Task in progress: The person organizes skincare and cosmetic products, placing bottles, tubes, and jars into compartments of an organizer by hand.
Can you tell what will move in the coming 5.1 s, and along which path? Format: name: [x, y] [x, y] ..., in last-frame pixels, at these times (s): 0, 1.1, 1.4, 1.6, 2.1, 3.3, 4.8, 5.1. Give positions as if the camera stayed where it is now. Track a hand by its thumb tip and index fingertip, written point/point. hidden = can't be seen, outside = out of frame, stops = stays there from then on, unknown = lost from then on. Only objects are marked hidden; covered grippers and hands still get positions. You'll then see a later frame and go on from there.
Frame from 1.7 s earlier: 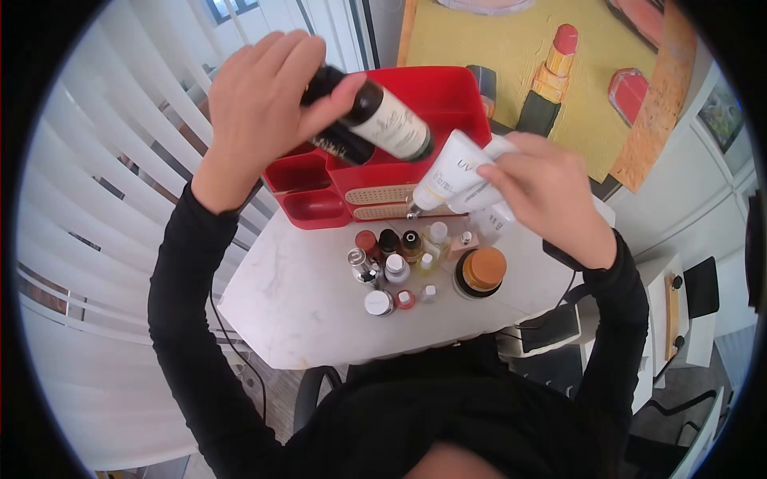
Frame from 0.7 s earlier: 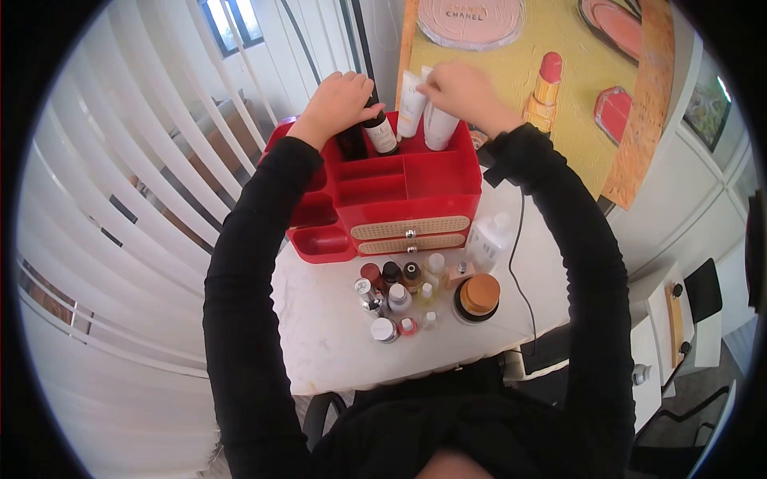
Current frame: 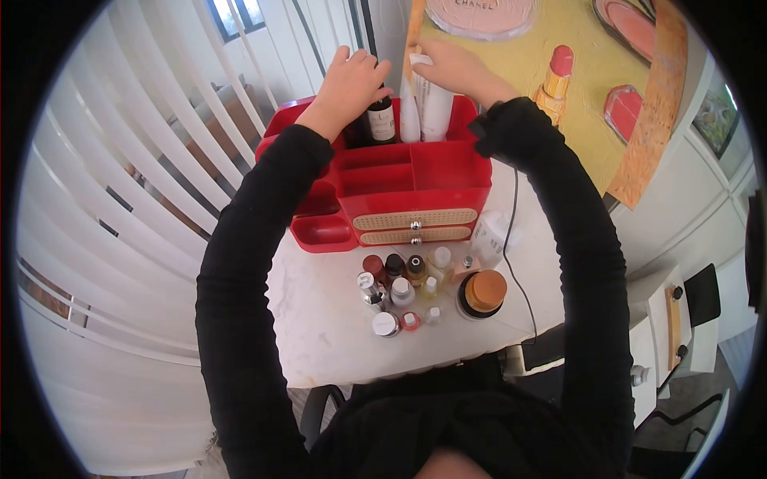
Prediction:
navy bottle with gold pump: [356, 129] [350, 115] [348, 108] stops
small white UV sunscreen tube: [410, 114] [397, 102] stops
large white tube: [436, 108] [433, 97] [433, 97] [433, 97] [433, 97] [427, 110] [426, 70] [426, 70]
white rectangular bottle: [488, 239] [488, 239] [488, 239] [494, 233] [542, 114] [459, 105] [463, 73] [463, 73]
left hand: [385, 89]/[380, 68] [400, 75]/[414, 58] [406, 198]/[417, 181] [390, 245]/[398, 228] [409, 159]/[422, 135] [441, 87]/[438, 64] [391, 273]/[399, 244] [390, 274]/[401, 253]
right hand: [412, 65]/[412, 49] [477, 94]/[480, 67] [500, 226]/[500, 174] [495, 239]/[501, 176] [557, 97]/[576, 43] [443, 78]/[460, 47] [437, 272]/[411, 263] [431, 273]/[413, 265]

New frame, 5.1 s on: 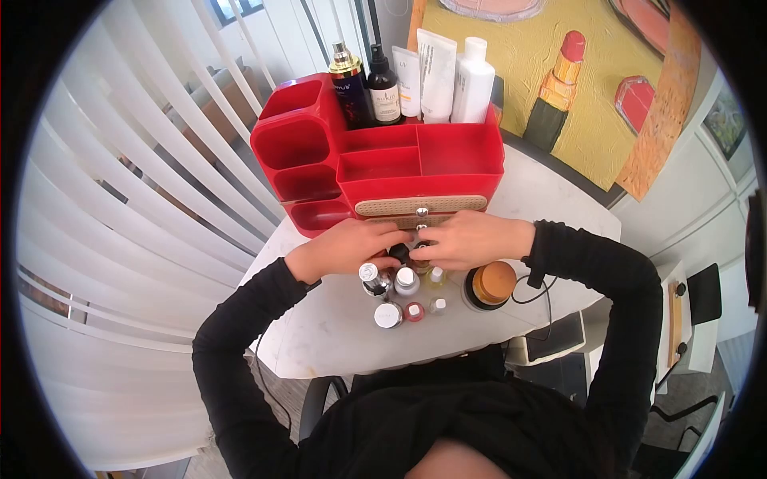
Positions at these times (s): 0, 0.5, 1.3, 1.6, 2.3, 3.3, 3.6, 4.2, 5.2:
coral red bottle: hidden hidden [360, 119] [373, 109] [352, 120] [354, 115] [350, 113] [351, 112] [347, 101]
small black-capped bottle with white label: [399, 254] [393, 204] [377, 92] [387, 103] [372, 107] stops
amber dropper bottle: [421, 255] [418, 260] [430, 104] [422, 101] [404, 101] [404, 107] stops
clear bottle with frosted cap: hidden hidden [458, 119] [444, 111] [433, 111] [430, 101] [428, 97] [420, 107] [430, 100]
left hand: [395, 263]/[407, 241] [402, 256]/[406, 237] [363, 93]/[352, 68] [383, 91]/[380, 67] [371, 94]/[371, 75] [353, 106]/[368, 84] [347, 111]/[352, 86] [350, 101]/[343, 78] [387, 261]/[404, 232]
right hand: [439, 263]/[420, 254] [432, 265]/[423, 255] [463, 98]/[450, 72] [434, 90]/[423, 73] [409, 88]/[404, 73] [418, 98]/[418, 76] [433, 97]/[423, 70] [429, 106]/[410, 89] [489, 249]/[478, 236]

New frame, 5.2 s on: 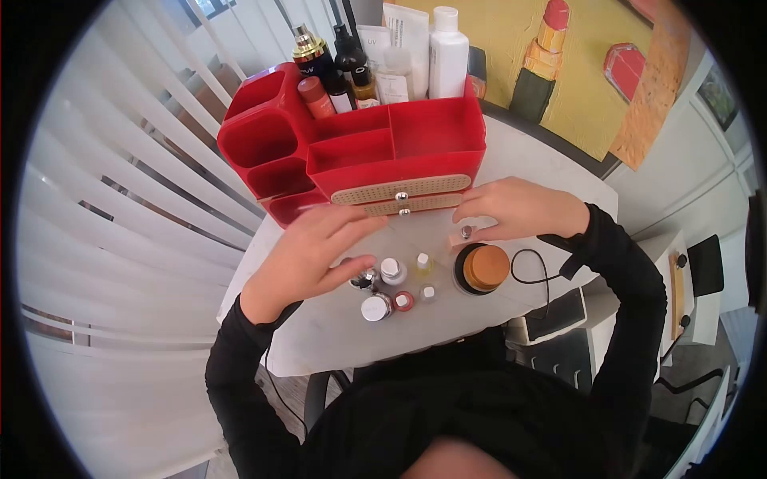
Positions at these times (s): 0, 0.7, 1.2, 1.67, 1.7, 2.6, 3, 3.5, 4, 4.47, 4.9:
pink square perfume bottle: [463, 238] [473, 208] [426, 76] [414, 80] [414, 80] [405, 89] [409, 87] [414, 38] [421, 47] [416, 65] [413, 60]
left hand: [364, 256]/[379, 225] [393, 77]/[410, 57] [379, 77]/[407, 65] [375, 82]/[404, 69] [376, 82]/[402, 69] [396, 75]/[372, 57] [398, 75]/[386, 55] [407, 80]/[390, 53] [400, 64]/[386, 37] [396, 70]/[390, 43] [392, 77]/[397, 50]
right hand: [476, 233]/[463, 219] [481, 211]/[468, 198] [445, 76]/[432, 56] [439, 82]/[422, 65] [437, 83]/[421, 66] [428, 86]/[418, 79] [435, 87]/[418, 77] [446, 38]/[425, 12] [456, 46]/[434, 25] [428, 58]/[416, 46] [426, 54]/[412, 45]

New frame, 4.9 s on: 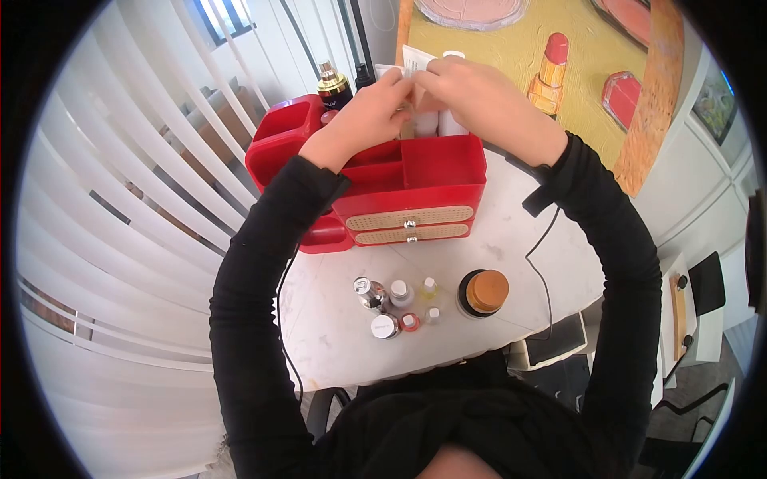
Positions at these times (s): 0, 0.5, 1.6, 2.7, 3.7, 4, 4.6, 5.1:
small white UV sunscreen tube: [386, 72] [386, 72] hidden hidden [386, 63] [377, 52] hidden hidden
pink square perfume bottle: [428, 101] [428, 122] stops
left hand: [408, 113]/[414, 89] [408, 114]/[410, 83] [386, 109]/[395, 76] [364, 114]/[371, 92] [383, 64]/[382, 61] [373, 35]/[369, 37] [389, 72]/[394, 70] [378, 67]/[386, 60]
right hand: [439, 95]/[428, 87] [428, 116]/[427, 102] [399, 88]/[396, 74] [384, 99]/[379, 97] [393, 97]/[386, 85] [396, 100]/[397, 83] [392, 105]/[384, 90] [395, 98]/[387, 90]

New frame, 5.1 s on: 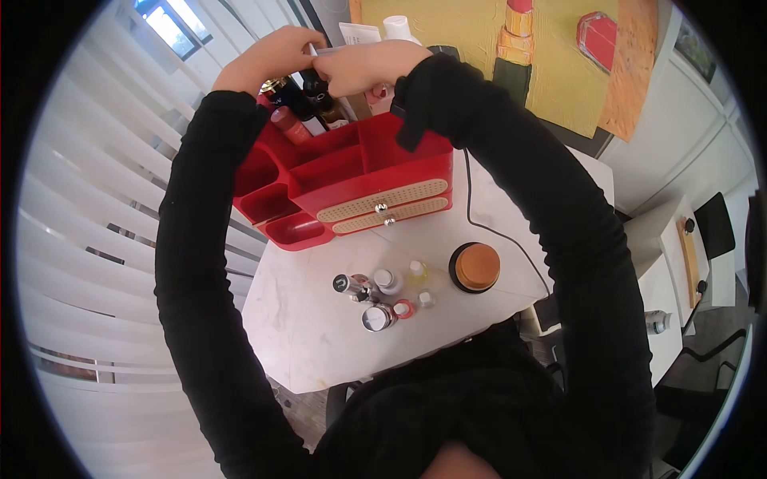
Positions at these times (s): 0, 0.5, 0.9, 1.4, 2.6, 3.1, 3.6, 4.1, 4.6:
clear bottle with frosted cap: [356, 108] [357, 109] [356, 104] [356, 106] [349, 90] stops
left hand: [318, 55]/[325, 46] [313, 56]/[303, 53] [311, 54]/[302, 44] [336, 100]/[318, 96] [329, 94]/[318, 85] [341, 78]/[325, 63] [337, 68]/[318, 60] [332, 73]/[316, 66] [336, 93]/[328, 59]
right hand: [338, 83]/[330, 76] [337, 90]/[324, 77] [340, 86]/[330, 77] [337, 84]/[329, 75] [315, 44]/[316, 33] [338, 47]/[339, 41] [325, 27]/[327, 27] [324, 37]/[328, 32] [322, 37]/[325, 34]

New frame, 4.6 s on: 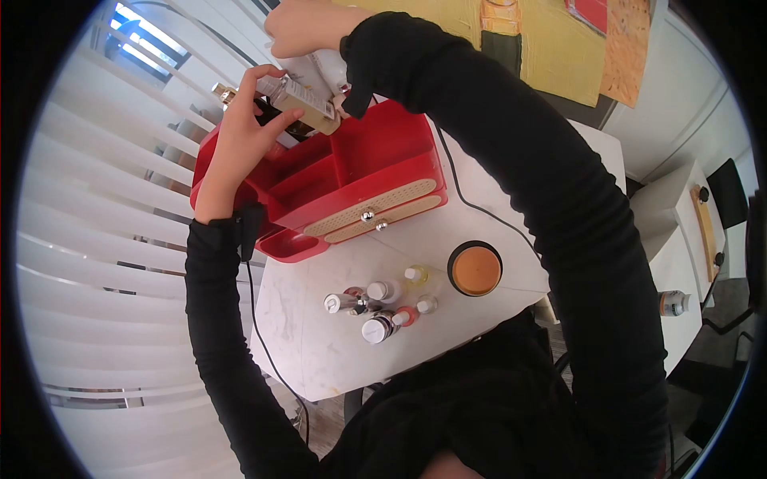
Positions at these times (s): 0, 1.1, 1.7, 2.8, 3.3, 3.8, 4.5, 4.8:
clear bottle with frosted cap: [303, 103] [321, 114] [322, 115] [326, 116] stops
left hand: [295, 106]/[280, 71] [307, 99]/[258, 59] [294, 113]/[283, 99] [263, 79]/[264, 64] [252, 65]/[243, 61] [287, 68]/[294, 51] [285, 57]/[276, 57] [278, 55]/[276, 52]
right hand: [276, 47]/[280, 41] [283, 98]/[284, 77] [293, 96]/[271, 73] [299, 99]/[289, 86] [301, 102]/[284, 85] [303, 101]/[288, 84] [294, 100]/[276, 89] [296, 103]/[276, 90]

